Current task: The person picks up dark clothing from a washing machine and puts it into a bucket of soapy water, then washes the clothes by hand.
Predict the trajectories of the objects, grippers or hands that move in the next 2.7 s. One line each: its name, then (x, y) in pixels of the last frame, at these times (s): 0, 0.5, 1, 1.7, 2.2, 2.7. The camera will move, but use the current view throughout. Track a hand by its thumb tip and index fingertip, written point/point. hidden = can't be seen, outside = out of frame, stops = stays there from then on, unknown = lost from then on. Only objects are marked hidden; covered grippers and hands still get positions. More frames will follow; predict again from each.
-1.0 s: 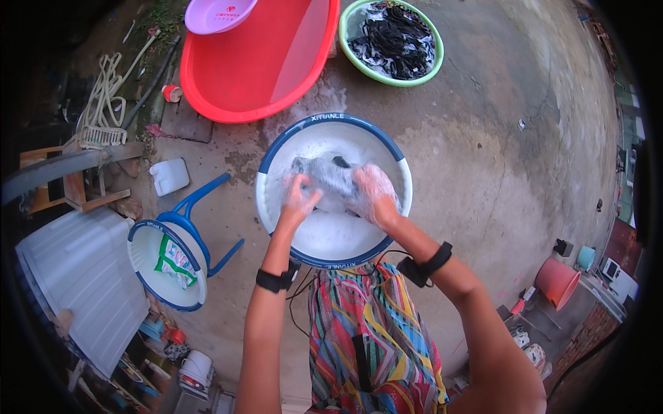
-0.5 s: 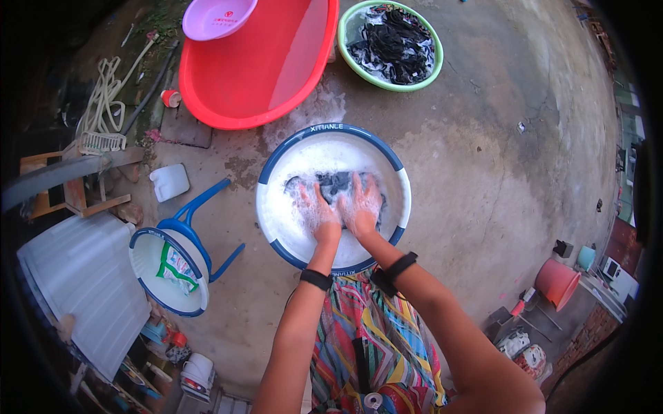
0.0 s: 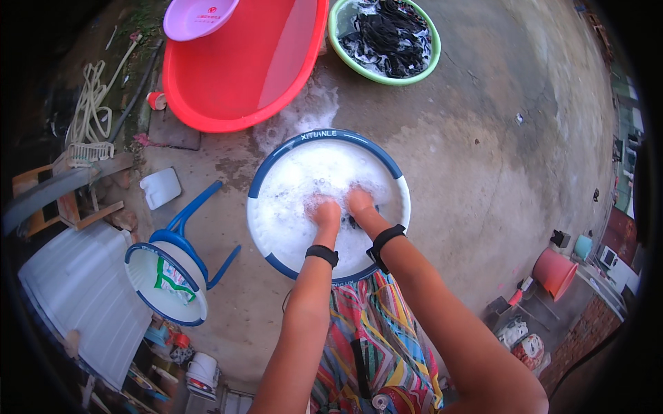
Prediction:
dark grey soapy garment: (351, 218) (337, 195) (335, 195) (333, 201) (331, 206) (330, 194)
left hand: (328, 197)/(318, 194) (274, 182)/(290, 186) (326, 199)/(302, 183) (330, 213)/(325, 209) (279, 202)/(286, 191) (320, 190)/(307, 207)
right hand: (345, 196)/(347, 192) (330, 227)/(331, 211) (345, 198)/(362, 174) (332, 200)/(342, 198) (345, 239)/(335, 236) (335, 197)/(347, 177)

